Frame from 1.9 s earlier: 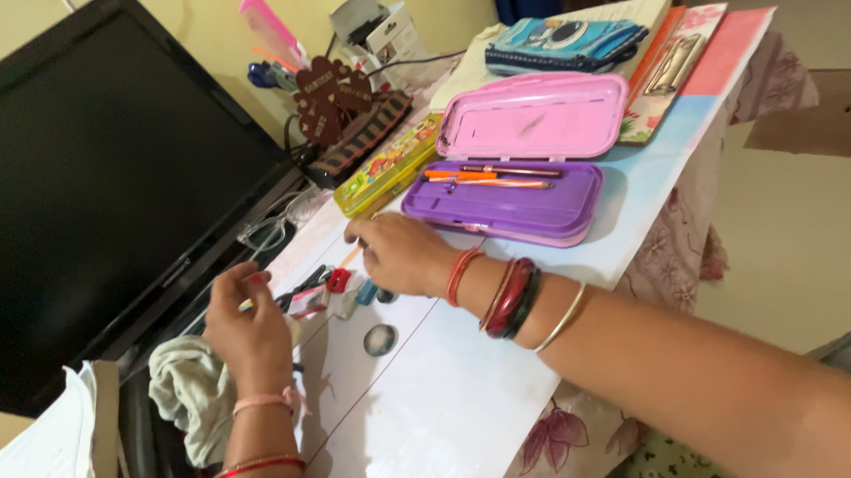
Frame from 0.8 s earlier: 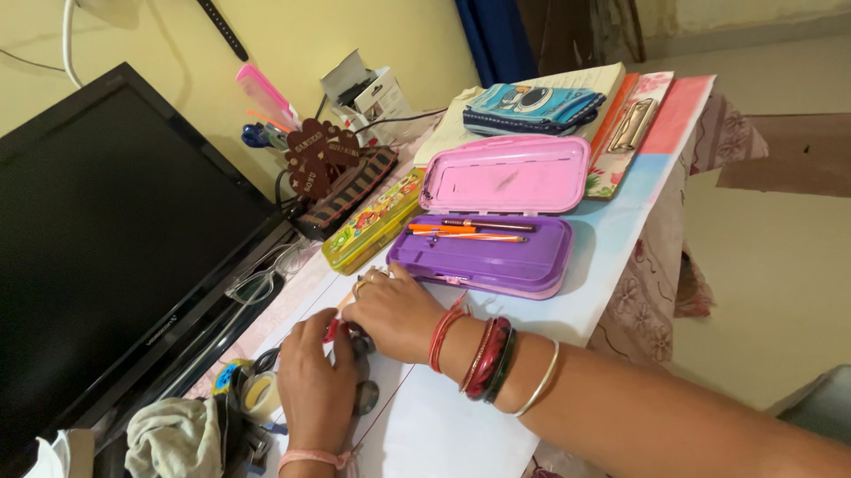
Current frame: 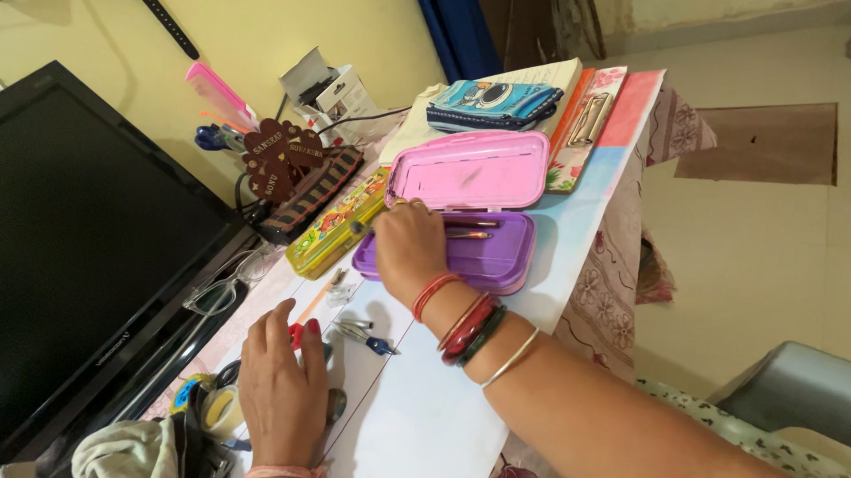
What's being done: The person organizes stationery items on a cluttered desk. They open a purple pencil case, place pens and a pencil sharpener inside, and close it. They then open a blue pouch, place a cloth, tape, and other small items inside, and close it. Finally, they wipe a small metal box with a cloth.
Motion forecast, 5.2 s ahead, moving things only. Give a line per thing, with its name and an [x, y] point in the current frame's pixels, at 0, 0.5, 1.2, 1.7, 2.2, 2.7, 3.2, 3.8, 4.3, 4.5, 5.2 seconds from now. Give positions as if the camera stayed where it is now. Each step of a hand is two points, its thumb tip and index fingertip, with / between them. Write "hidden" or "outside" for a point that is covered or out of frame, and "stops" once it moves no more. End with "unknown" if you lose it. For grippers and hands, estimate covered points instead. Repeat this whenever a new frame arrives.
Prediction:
black pen with a round top: [368, 231] [381, 240] [417, 243] [385, 242] [390, 241] [387, 245] [385, 242] [422, 243] stops
small white eraser: [294, 367] [294, 367] [294, 367] [294, 367] [294, 367] [294, 367] [294, 367] [294, 367] [294, 367] [294, 362] [287, 273]
teal eraser: [318, 351] [318, 351] [318, 351] [318, 351] [318, 351] [318, 351] [318, 351] [318, 351] [318, 351] [313, 351] [335, 237]
left hand: [310, 326]/[286, 304] [316, 328]/[296, 306] [321, 325]/[309, 315] [320, 329]/[309, 320] [321, 328]/[311, 319] [327, 327]/[313, 318] [326, 325]/[311, 315] [255, 333]/[252, 323] [294, 365]/[296, 342] [301, 363]/[299, 343] [291, 295]/[287, 267]
right hand: [388, 234]/[387, 241] [395, 231]/[394, 239] [391, 238]/[387, 240] [400, 228]/[389, 226] [408, 227]/[399, 231] [408, 230]/[405, 236] [412, 232]/[410, 229] [337, 321]/[343, 317] [326, 352]/[299, 331] [329, 359]/[314, 345] [338, 235]/[328, 227]

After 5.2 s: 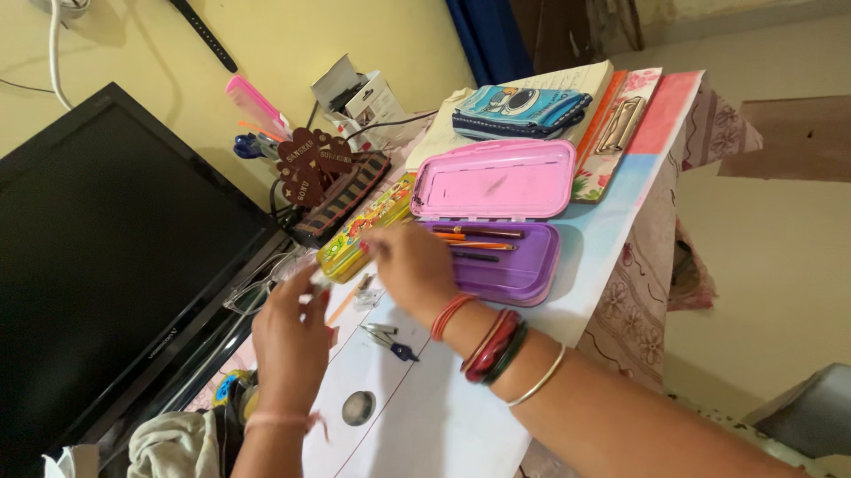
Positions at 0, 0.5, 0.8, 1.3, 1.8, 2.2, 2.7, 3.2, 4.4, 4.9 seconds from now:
small white eraser: [320, 280] [392, 265] [397, 266] [395, 268] [388, 269] stops
teal eraser: [366, 246] [421, 200] [418, 199] [414, 200] [422, 257] [408, 268] [404, 268] hidden [405, 270] [405, 270]
round grey pebble-like eraser: [358, 408] [358, 408] [358, 408] [358, 408] [358, 408] [358, 408] [358, 408] [358, 408] [355, 327] [355, 318]
left hand: [323, 301]/[319, 274] [384, 274]/[396, 258] [375, 282]/[398, 252] [376, 288]/[402, 264] [360, 258]/[365, 242] [330, 266]/[333, 248] [265, 287]/[267, 273] [329, 323]/[330, 313] [331, 339]/[335, 334] [319, 323]/[316, 323]
right hand: [369, 243]/[359, 236] [417, 203]/[416, 192] [413, 202]/[414, 192] [411, 205]/[410, 194] [425, 266]/[422, 254] [420, 268]/[423, 269] [413, 268]/[419, 270] [380, 294]/[386, 290] [356, 342]/[348, 321] [374, 325]/[352, 308]

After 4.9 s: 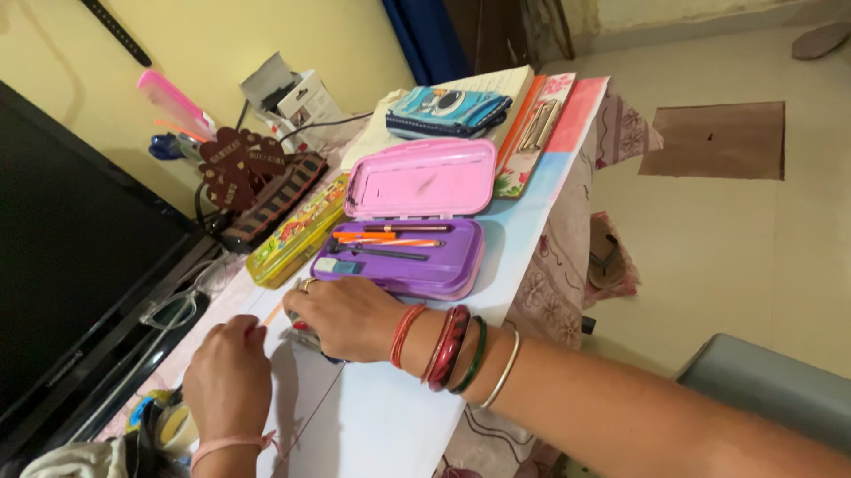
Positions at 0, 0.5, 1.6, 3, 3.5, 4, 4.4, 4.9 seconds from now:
red pencil sharpener: [253, 332] [310, 225] [394, 221] [378, 265] stops
round grey pebble-like eraser: [295, 319] hidden [465, 233] hidden hidden hidden [467, 237] [467, 237]
left hand: [258, 325]/[256, 325] [311, 231]/[299, 212] [397, 234]/[389, 227] [359, 274]/[378, 258] [345, 280]/[370, 255] [361, 285]/[375, 269] [291, 272]/[295, 251] [166, 357]/[166, 325]
right hand: [315, 324]/[291, 308] [328, 244]/[341, 255] [491, 229]/[460, 225] [410, 263]/[393, 247] [414, 270]/[396, 260] [410, 274]/[395, 269] [310, 295]/[294, 290] [276, 318]/[264, 322]

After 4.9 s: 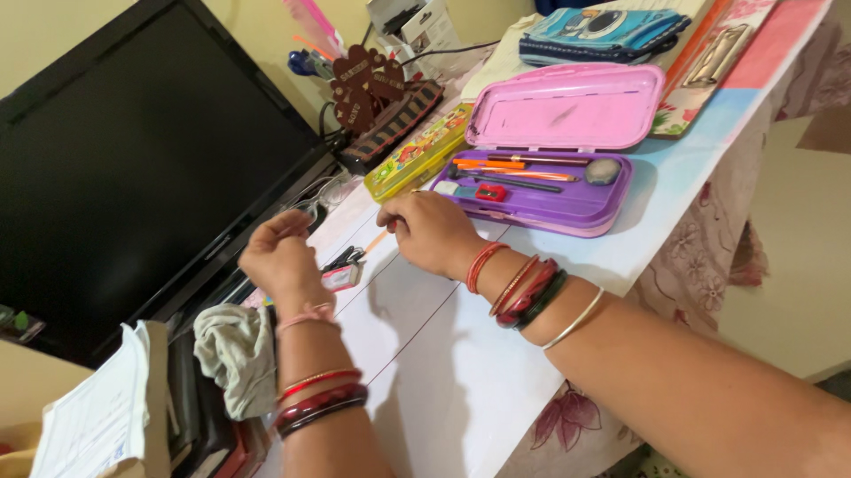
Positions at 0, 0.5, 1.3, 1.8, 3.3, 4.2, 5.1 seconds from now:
crumpled pale grey cloth: [235, 355] [253, 353] [150, 279] [178, 328] [262, 271] stops
small clear plastic piece: [419, 218] [419, 218] [419, 218] [419, 218] [378, 139] [576, 174] [492, 121]
left hand: [297, 245]/[300, 216] [267, 355]/[253, 312] [154, 312]/[143, 296] [265, 289]/[264, 262] [384, 149]/[374, 148] [570, 178]/[576, 171] [497, 136]/[489, 132]
right hand: [397, 223]/[384, 226] [379, 269]/[370, 274] [382, 269]/[374, 272] [415, 177]/[400, 174] [417, 202]/[409, 199] [420, 225]/[411, 212] [559, 156]/[561, 147]

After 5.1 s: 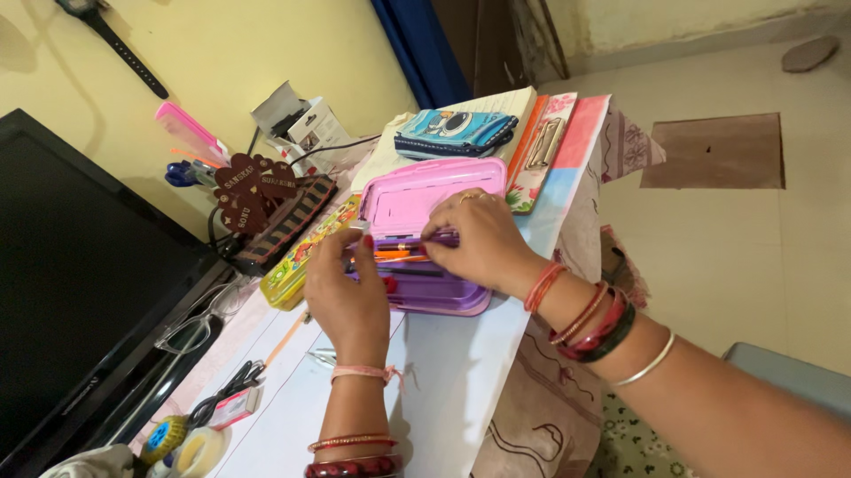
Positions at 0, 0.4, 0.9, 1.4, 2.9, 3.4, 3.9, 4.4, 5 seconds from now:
black pen with a round top: [407, 272] [407, 272] [370, 258] [379, 251] stops
small clear plastic piece: [359, 228] [311, 248] [313, 245] [316, 244] [324, 250] [431, 254] [449, 261] [449, 261] [437, 253]
left hand: [365, 243]/[357, 240] [316, 253]/[310, 254] [322, 249]/[315, 252] [325, 248]/[316, 252] [328, 259]/[321, 254] [416, 267]/[428, 252] [427, 275]/[442, 263] [426, 273]/[441, 259] [434, 262]/[426, 248]
right hand: [428, 251]/[429, 242] [426, 272]/[426, 266] [417, 261]/[421, 262] [405, 266]/[402, 256] [385, 248]/[374, 242] [446, 210]/[428, 200] [454, 208]/[435, 214] stops

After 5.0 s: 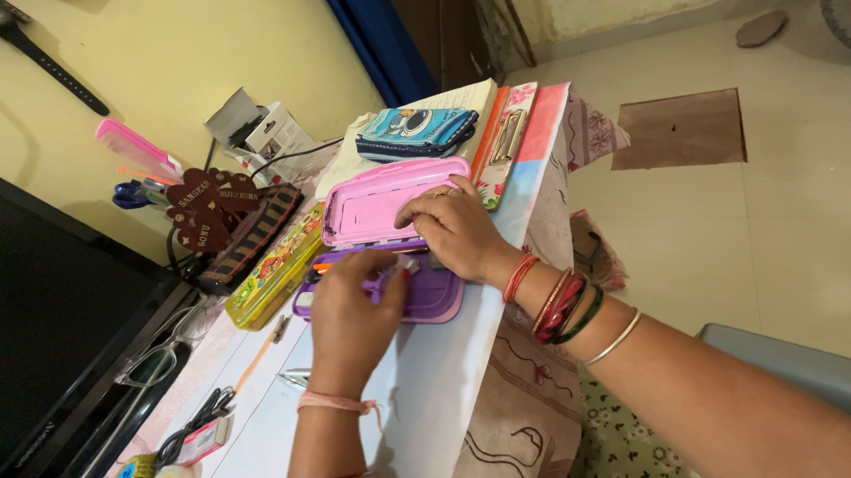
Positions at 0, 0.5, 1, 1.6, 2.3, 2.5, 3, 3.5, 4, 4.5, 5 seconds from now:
metal drawing compass with dark blue top: [295, 378] [295, 378] [295, 378] [295, 378] [295, 378] [295, 378] [287, 397] [298, 279] [388, 266] [391, 274] [388, 284]
left hand: [402, 275]/[393, 261] [400, 285]/[412, 265] [414, 283]/[408, 275] [377, 293]/[402, 274] [245, 320]/[249, 311] [277, 347]/[256, 359] [296, 354]/[265, 349] [320, 268]/[307, 247] [380, 278]/[377, 260] [368, 285]/[372, 284] [357, 296]/[376, 286]
right hand: [419, 219]/[402, 229] [419, 217]/[402, 229] [419, 219]/[403, 229] [417, 221]/[399, 231] [406, 255]/[390, 249] [405, 256]/[390, 250] [409, 257]/[395, 253] [407, 256]/[397, 253] [407, 252]/[395, 250] [407, 254]/[394, 249] [407, 258]/[401, 261]

